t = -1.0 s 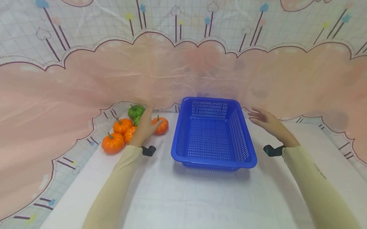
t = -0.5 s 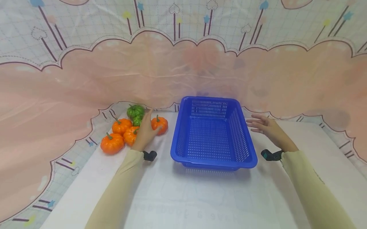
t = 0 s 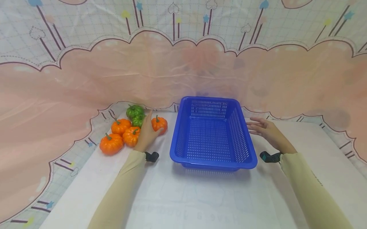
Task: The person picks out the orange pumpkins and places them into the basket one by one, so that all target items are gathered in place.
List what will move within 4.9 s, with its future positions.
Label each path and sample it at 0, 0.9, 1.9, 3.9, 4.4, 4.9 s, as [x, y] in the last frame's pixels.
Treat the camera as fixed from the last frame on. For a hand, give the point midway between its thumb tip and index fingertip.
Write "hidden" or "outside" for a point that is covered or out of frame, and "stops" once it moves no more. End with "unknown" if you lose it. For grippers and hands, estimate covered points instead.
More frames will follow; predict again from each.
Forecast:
small orange pumpkin: [159, 125] [159, 125] [162, 125] hidden hidden [163, 105]
right hand: [246, 121] [242, 128] stops

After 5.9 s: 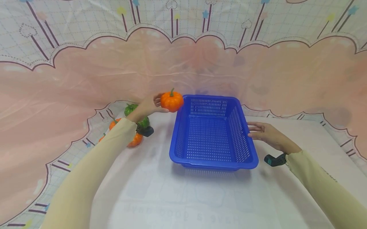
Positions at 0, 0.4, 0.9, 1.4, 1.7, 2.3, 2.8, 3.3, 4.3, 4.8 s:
small orange pumpkin: [172, 101] [181, 102] [194, 107] [206, 110] [211, 110] [216, 109] [218, 110] [223, 110] [222, 121] [221, 124]
left hand: [165, 101] [173, 102] [187, 106] [199, 109] [203, 109] [209, 109] [212, 109] [215, 109] [215, 119] [215, 122]

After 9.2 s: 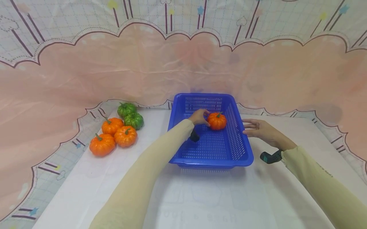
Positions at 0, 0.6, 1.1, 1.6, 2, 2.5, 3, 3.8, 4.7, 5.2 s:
left hand: [206, 120] [208, 115] [209, 112] [215, 110] [215, 108] [212, 106] [206, 109] [186, 111] [160, 111] [149, 115]

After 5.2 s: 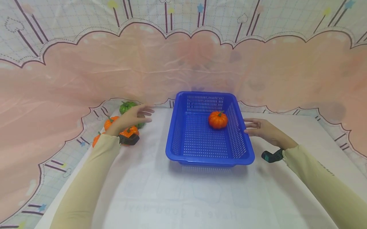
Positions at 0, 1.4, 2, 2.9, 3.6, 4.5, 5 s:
left hand: [150, 114] [129, 123] [125, 127] [125, 131] [129, 131] stops

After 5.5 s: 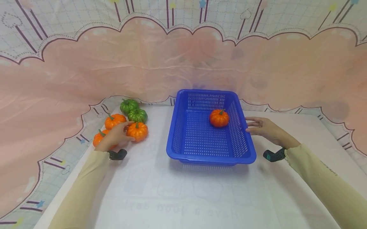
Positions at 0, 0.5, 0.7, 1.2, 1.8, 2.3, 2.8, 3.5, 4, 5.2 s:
small orange pumpkin: [138, 132] [138, 131] [138, 131] [140, 131] [141, 130] [142, 130] [143, 130] [143, 130] [144, 129] [140, 118]
left hand: [131, 130] [132, 131] [132, 131] [133, 131] [134, 130] [135, 130] [136, 130] [137, 129] [137, 129] [133, 119]

